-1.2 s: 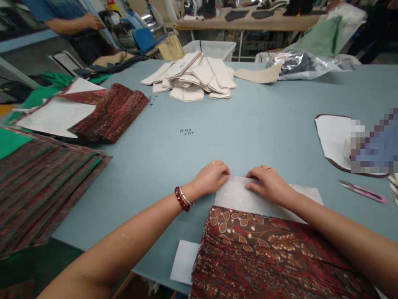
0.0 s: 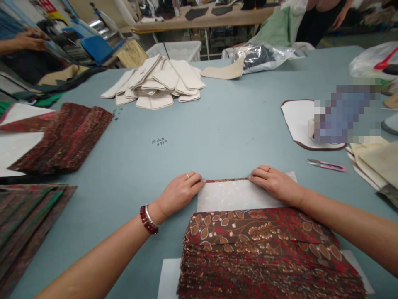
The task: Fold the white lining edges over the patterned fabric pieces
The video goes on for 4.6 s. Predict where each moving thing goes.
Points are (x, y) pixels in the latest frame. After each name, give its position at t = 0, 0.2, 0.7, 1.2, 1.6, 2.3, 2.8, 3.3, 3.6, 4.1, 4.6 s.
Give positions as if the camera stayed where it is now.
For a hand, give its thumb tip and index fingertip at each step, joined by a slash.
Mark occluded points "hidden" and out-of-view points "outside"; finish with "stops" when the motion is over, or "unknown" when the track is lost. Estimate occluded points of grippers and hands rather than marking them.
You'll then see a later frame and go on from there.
stack of red-brown patterned fabric pieces with white lining: (258, 241) (259, 242) (255, 240) (256, 243) (259, 246) (259, 244) (266, 251) (268, 256) (268, 256) (257, 258) (261, 246)
left hand: (199, 187)/(205, 184) (195, 187)/(202, 184) (189, 188)/(202, 182) (213, 197)/(227, 192) (185, 206)/(195, 194) outside/(162, 280) outside/(183, 296) outside outside (194, 253)/(195, 256) (199, 179)/(204, 174)
right hand: (257, 183)/(248, 183) (272, 182)/(261, 181) (311, 176)/(296, 176) (288, 194)/(275, 184) (305, 193)/(291, 180) outside outside outside outside/(308, 298) outside/(288, 266) (265, 181)/(259, 164)

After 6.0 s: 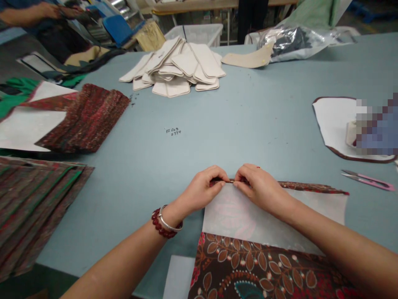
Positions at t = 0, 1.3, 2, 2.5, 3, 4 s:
stack of red-brown patterned fabric pieces with white lining: (274, 245) (269, 239) (275, 256) (265, 249) (280, 266) (284, 289)
left hand: (223, 183)/(230, 183) (221, 191)/(227, 182) (239, 181)/(240, 178) (239, 176)/(231, 180) (192, 183)/(197, 177) outside/(213, 266)
right hand: (238, 183)/(240, 185) (250, 187)/(243, 181) (251, 182)/(252, 178) (286, 177)/(288, 173) (392, 216)/(374, 196) outside

